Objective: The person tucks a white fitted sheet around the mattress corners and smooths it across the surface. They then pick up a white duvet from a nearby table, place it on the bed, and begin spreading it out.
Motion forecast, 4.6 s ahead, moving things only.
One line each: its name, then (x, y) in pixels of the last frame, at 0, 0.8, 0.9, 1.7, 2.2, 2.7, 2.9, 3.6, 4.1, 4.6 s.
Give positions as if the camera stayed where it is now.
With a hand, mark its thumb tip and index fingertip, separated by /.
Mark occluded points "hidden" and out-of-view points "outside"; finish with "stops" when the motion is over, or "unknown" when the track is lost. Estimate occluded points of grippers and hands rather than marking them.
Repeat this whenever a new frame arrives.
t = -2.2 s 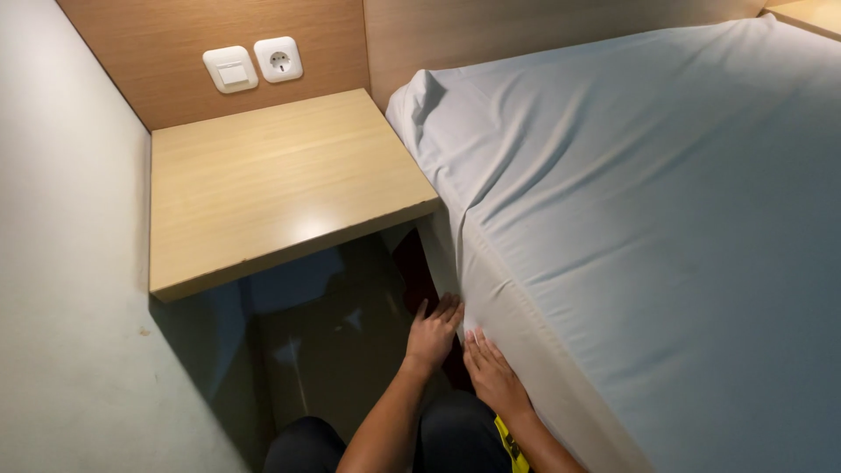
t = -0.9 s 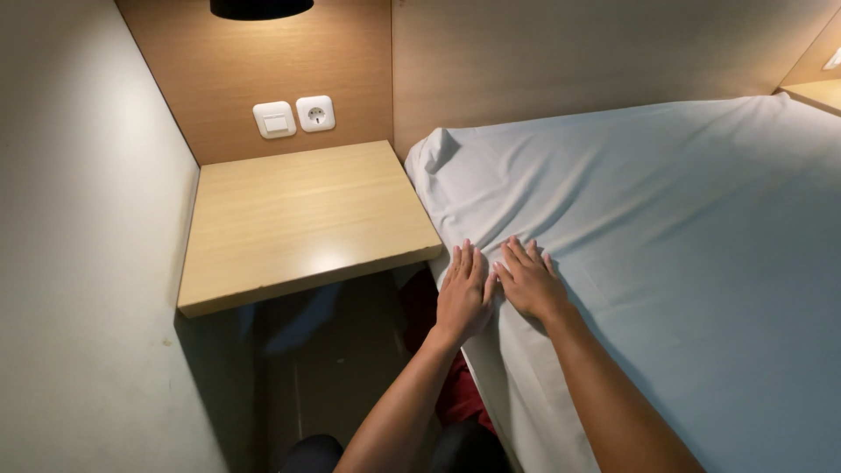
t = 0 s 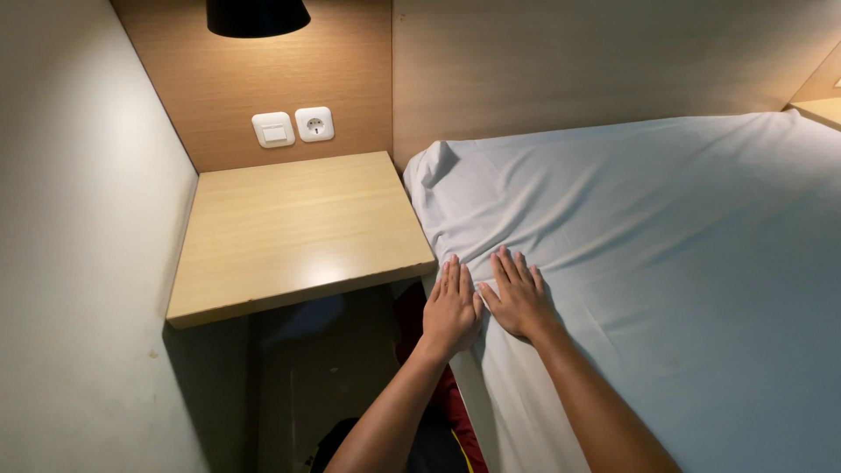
white fitted sheet: (670, 289) (572, 204) (563, 194) (558, 167) (565, 169) (567, 176) (568, 175) (578, 173) stops
left hand: (478, 296)/(463, 265) (433, 177)/(420, 155) (436, 152)/(425, 135) (427, 149)/(425, 134) (430, 162)/(437, 143) (434, 166)/(434, 148) (435, 167)/(433, 148) (434, 170)/(437, 150) (437, 170)/(437, 155) (432, 173)/(431, 156)
right hand: (482, 286)/(497, 252) (447, 187)/(459, 167) (446, 168)/(458, 147) (434, 167)/(442, 146) (440, 163)/(442, 145) (448, 161)/(452, 147) (443, 164)/(448, 147) (444, 167)/(445, 148) stops

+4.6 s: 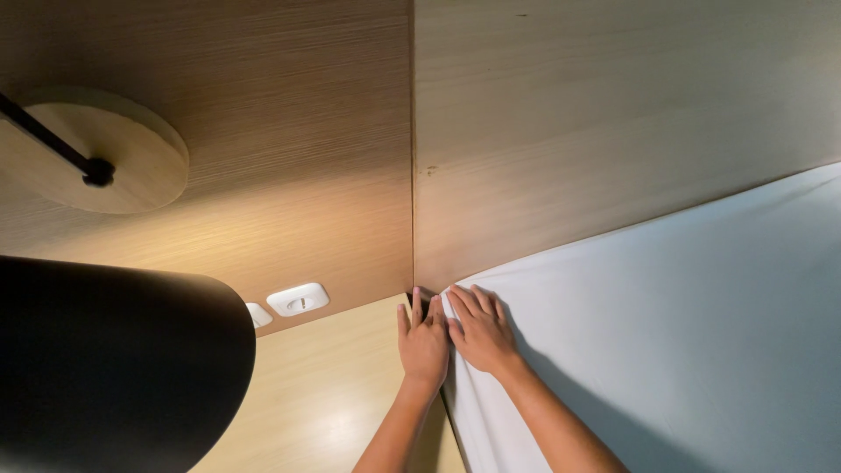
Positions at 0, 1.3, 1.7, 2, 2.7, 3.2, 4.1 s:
white fitted sheet: (690, 342) (662, 319) (660, 320) (653, 320) (651, 322) (670, 332) (726, 424)
left hand: (442, 324)/(436, 297) (449, 324)/(440, 295) (448, 336)/(438, 304) (448, 329)/(436, 308) (466, 333)/(439, 301) (469, 343)/(444, 310) (493, 393)/(481, 361)
right hand: (452, 323)/(451, 293) (457, 321)/(454, 284) (456, 322)/(455, 285) (455, 325)/(454, 289) (471, 319)/(466, 296) (462, 321)/(460, 292) (502, 391)/(500, 354)

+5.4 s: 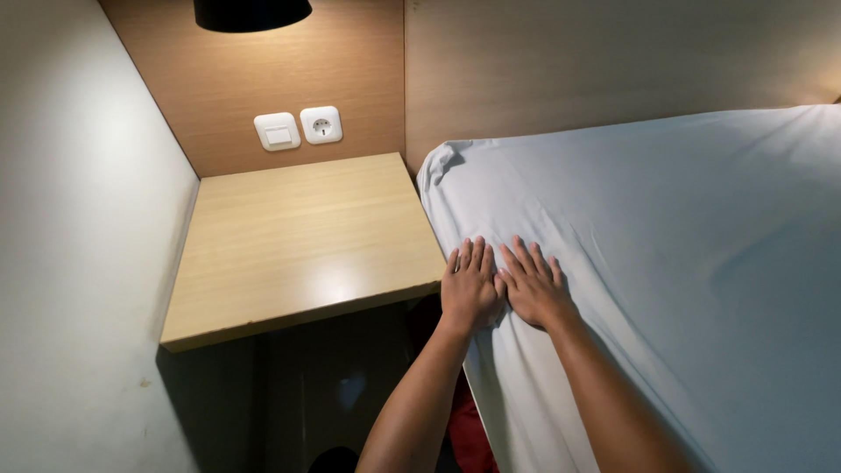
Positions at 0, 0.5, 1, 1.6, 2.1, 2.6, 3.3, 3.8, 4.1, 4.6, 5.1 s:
white fitted sheet: (677, 289) (672, 298) (675, 322) (669, 334) (695, 342) (716, 339) (705, 333) (712, 320) (708, 311) (707, 321) (697, 326)
left hand: (499, 274)/(486, 244) (492, 267)/(480, 238) (451, 325)/(450, 292) (479, 428)/(469, 361) (484, 391)/(473, 348) (474, 372)/(471, 336) (466, 355)/(469, 333) (461, 366)/(462, 345) (461, 370)/(465, 348) (465, 381)/(473, 360) (470, 382)/(474, 362)
right hand: (502, 271)/(505, 244) (504, 288)/(500, 259) (467, 358)/(473, 309) (468, 350)/(477, 305) (485, 367)/(483, 323) (505, 387)/(500, 344) (489, 393)/(487, 364) (494, 406)/(478, 375) (493, 403)/(476, 374) (491, 400)/(475, 373) (465, 444)/(478, 387)

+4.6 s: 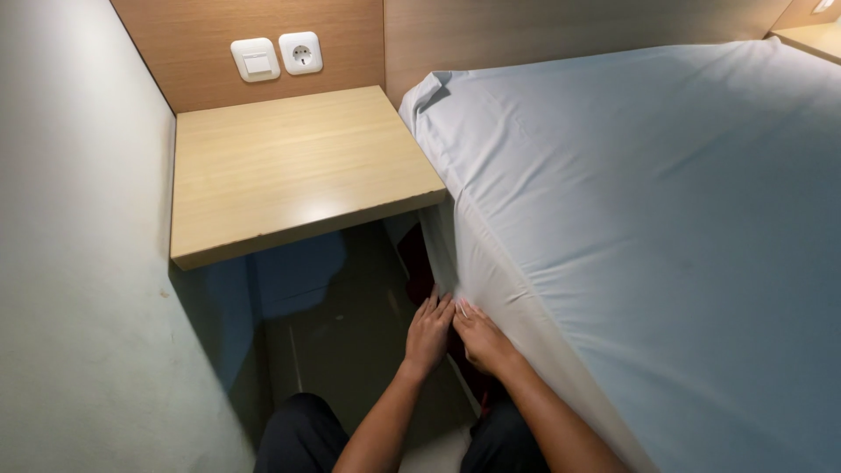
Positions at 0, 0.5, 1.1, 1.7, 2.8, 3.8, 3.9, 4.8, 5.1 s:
white fitted sheet: (670, 250) (660, 255) (678, 254) (679, 269) (642, 197) (664, 310) stops
left hand: (446, 320)/(454, 300) (451, 321)/(455, 302) (442, 314)/(440, 278) (500, 246)/(500, 217) (496, 225)/(489, 199) (525, 318)/(507, 282) (532, 331)/(513, 293) outside outside
right hand: (471, 338)/(456, 315) (448, 378)/(459, 326) (435, 355)/(435, 325) (502, 277)/(512, 249) (512, 235)/(523, 208) (569, 348)/(569, 310) (582, 360)/(582, 320) outside outside

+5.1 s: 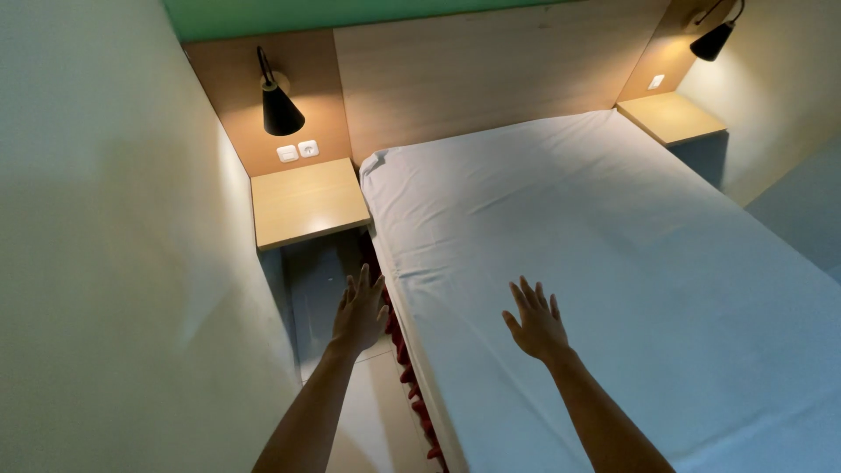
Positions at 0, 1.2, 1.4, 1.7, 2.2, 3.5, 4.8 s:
white fitted sheet: (578, 269) (578, 269) (578, 269) (578, 269) (578, 269) (578, 269) outside
left hand: (386, 307)/(380, 275) (433, 395)/(429, 351) (447, 430)/(442, 384) outside/(481, 429) outside outside outside
right hand: (505, 312)/(514, 282) (584, 419)/(598, 380) (606, 447)/(619, 404) outside/(676, 454) outside outside outside

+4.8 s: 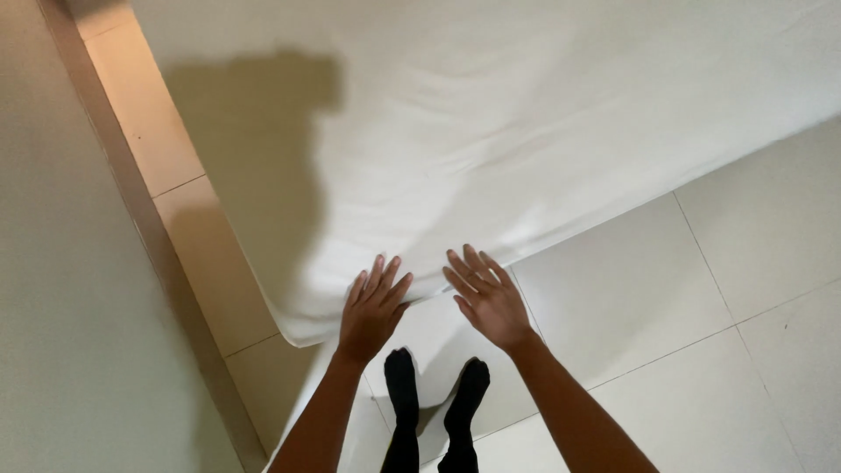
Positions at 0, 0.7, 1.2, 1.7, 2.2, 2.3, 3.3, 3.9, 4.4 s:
white fitted sheet: (447, 112) (401, 110) outside stops
left hand: (406, 306)/(407, 276) (390, 284)/(387, 256) (415, 290)/(403, 254) (412, 256)/(391, 205) (360, 183)/(313, 95) (351, 149)/(298, 44) outside outside outside
right hand: (457, 298)/(445, 268) (432, 278)/(433, 237) (449, 288)/(449, 239) (560, 267)/(575, 205) (704, 218)/(764, 122) (764, 194)/outside outside outside outside

